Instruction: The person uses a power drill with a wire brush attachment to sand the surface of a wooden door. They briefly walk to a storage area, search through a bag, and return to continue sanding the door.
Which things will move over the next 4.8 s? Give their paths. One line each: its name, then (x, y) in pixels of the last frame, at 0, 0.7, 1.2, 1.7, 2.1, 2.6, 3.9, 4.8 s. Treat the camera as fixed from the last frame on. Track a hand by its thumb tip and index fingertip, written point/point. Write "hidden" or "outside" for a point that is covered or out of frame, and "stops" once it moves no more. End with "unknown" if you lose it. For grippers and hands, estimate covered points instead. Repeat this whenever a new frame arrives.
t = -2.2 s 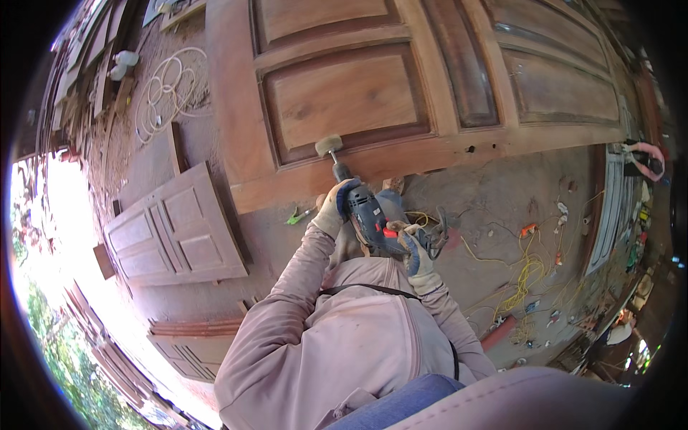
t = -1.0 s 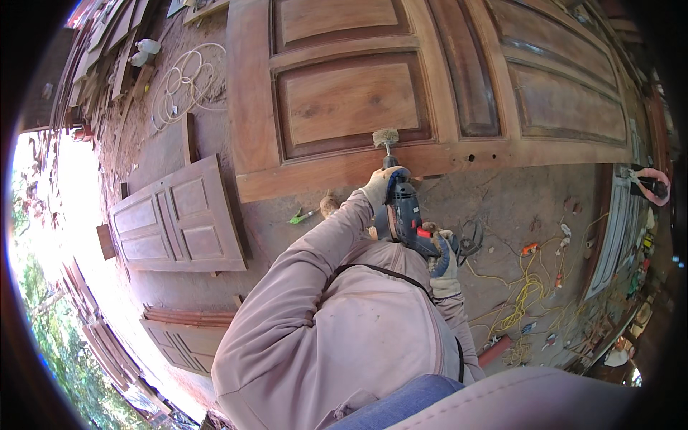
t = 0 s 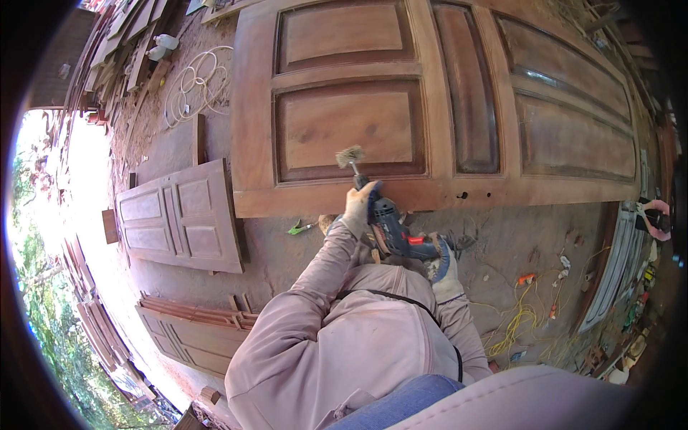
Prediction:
power drill with brush attachment: (387, 223) (336, 184) (331, 190) (326, 186) (321, 170) (318, 153) hidden hidden
left hand: (376, 181)/(376, 187) (324, 144)/(325, 153) (327, 151)/(322, 162) (324, 148)/(325, 148) (321, 134)/(321, 137) (319, 131)/(310, 117) (500, 317)/(496, 314) (539, 325)/(536, 323)
right hand: (437, 237)/(433, 235) (404, 134)/(423, 114) (404, 173)/(427, 148) (396, 166)/(423, 145) (378, 157)/(403, 142) (360, 328)/(360, 325) (411, 378)/(410, 376) (518, 398)/(517, 397)

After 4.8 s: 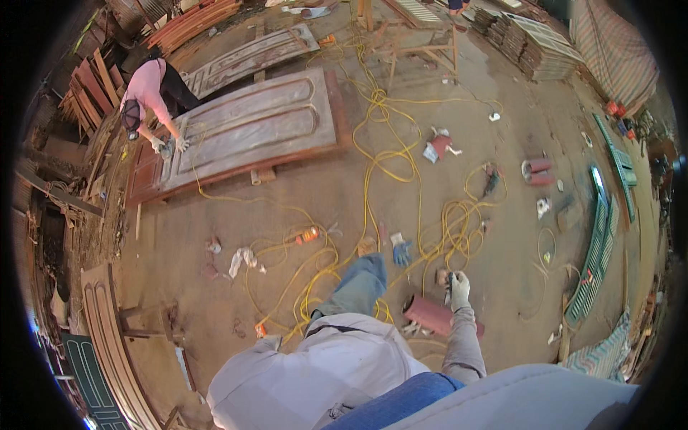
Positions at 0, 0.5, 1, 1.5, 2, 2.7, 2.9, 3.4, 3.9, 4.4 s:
left hand: (282, 329)/(283, 334) (385, 129)/(380, 132) (320, 131)/(322, 137) (312, 61)/(313, 65) (335, 13)/(335, 16) (302, 22)/(302, 24) (302, 6)/(303, 7) outside outside outside
right hand: (451, 273)/(448, 276) (446, 275)/(443, 283) (454, 86)/(461, 83) (411, 35)/(428, 33) (412, 34)/(425, 36) outside outside outside outside outside

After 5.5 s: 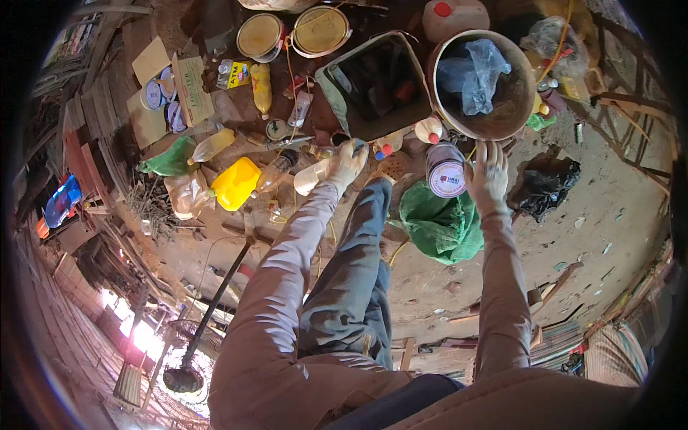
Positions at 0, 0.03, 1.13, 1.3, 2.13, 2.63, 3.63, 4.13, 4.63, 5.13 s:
red square bucket: (375, 87) (375, 87) (372, 95) (365, 100) (374, 86) stops
round beige bucket: (484, 86) (483, 87) (482, 95) (481, 103) (483, 89) (489, 87) (489, 89) stops
left hand: (365, 152)/(361, 148) (367, 146)/(362, 143) (390, 116)/(388, 99) (377, 95)/(364, 87) (366, 121)/(369, 117) (388, 109)/(374, 92) (383, 92)/(362, 99) (399, 96)/(374, 100) (383, 85)/(366, 95) (429, 93)/(408, 95)
right hand: (467, 172)/(480, 152) (465, 159)/(477, 139) (447, 158)/(461, 132) (446, 169)/(460, 140) (446, 154)/(462, 125) (447, 152)/(465, 123) (447, 153)/(465, 125) (449, 155)/(465, 126) stops

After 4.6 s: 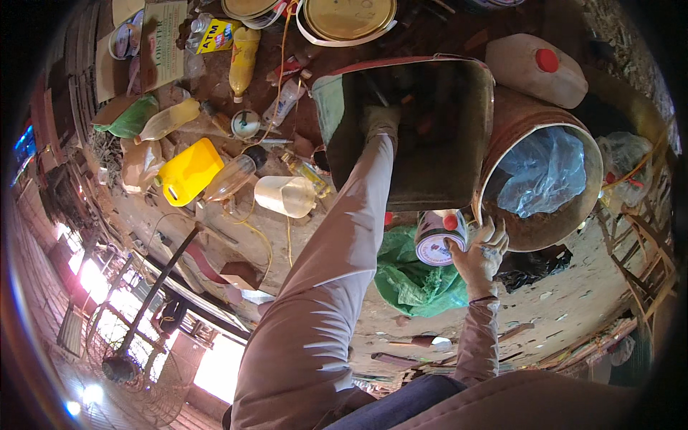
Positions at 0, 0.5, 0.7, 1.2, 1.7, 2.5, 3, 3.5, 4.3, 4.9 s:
red square bucket: (409, 131) (409, 131) (409, 131) (409, 131) (409, 131) (409, 131) (409, 131) (409, 131) (400, 123) (398, 122)
blue plastic bag: (542, 172) (542, 172) (542, 172) (542, 172) (542, 172) (542, 172) (542, 172) (542, 172) (542, 172) (541, 305)
left hand: (404, 105)/(376, 108) (465, 149)/(434, 137) (464, 153)/(434, 142) (445, 136)/(434, 115) (425, 108)/(427, 95) (416, 117)/(432, 101) (399, 129)/(398, 125) (365, 165)/(361, 142) (484, 160)/(451, 117) (475, 150)/(447, 112)
right hand: (453, 241)/(491, 215) (457, 241)/(494, 214) (454, 242)/(491, 217) (454, 242)/(492, 216) (451, 241)/(489, 215) (450, 244)/(489, 217) (450, 246)/(488, 218) (450, 245)/(487, 216) (494, 203)/(542, 197) (560, 344)/(560, 337)

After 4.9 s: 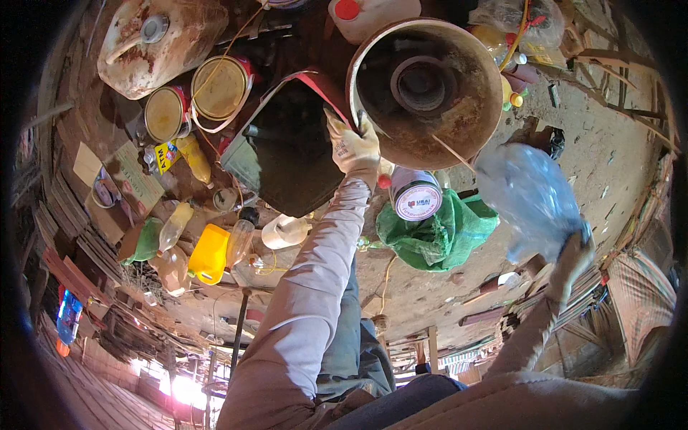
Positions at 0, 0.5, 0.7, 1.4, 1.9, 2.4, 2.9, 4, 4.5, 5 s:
blue plastic bag: (529, 199) (478, 132) (471, 82) (552, 204) (541, 271) (534, 255) (533, 236) (522, 178) (467, 141) (423, 82)
maroon sandpaper roll: (423, 85) (423, 85) (418, 82) (502, 153) (506, 225) (479, 223) (464, 220) (449, 187) (440, 84) hidden
right hand: (576, 226)/(573, 218) (479, 144)/(495, 129) (420, 87)/(431, 56) (548, 181)/(557, 151) (548, 257)/(557, 228) (516, 255)/(525, 220) (502, 245)/(508, 210) (482, 178)/(484, 150) (476, 90)/(487, 87) (378, 97)/(373, 84)

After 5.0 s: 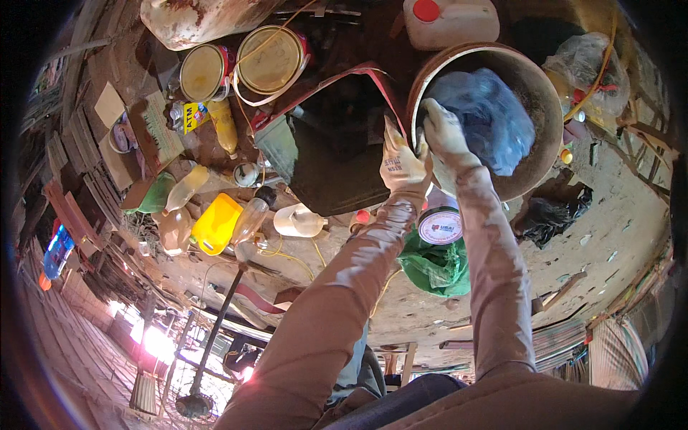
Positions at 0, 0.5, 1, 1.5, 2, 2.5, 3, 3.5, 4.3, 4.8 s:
blue plastic bag: (484, 116) (488, 98) stops
round bristle brush wheel: hidden hidden hidden hidden hidden hidden hidden (469, 146) (463, 333) outside
left hand: (418, 135)/(378, 117) (423, 142)/(385, 120) (422, 144)/(383, 120) (421, 146)/(381, 120) (413, 142)/(376, 116) (410, 130)/(373, 109) (280, 120)/(262, 107) (276, 111)/(263, 103) (439, 360)/(472, 294) outside

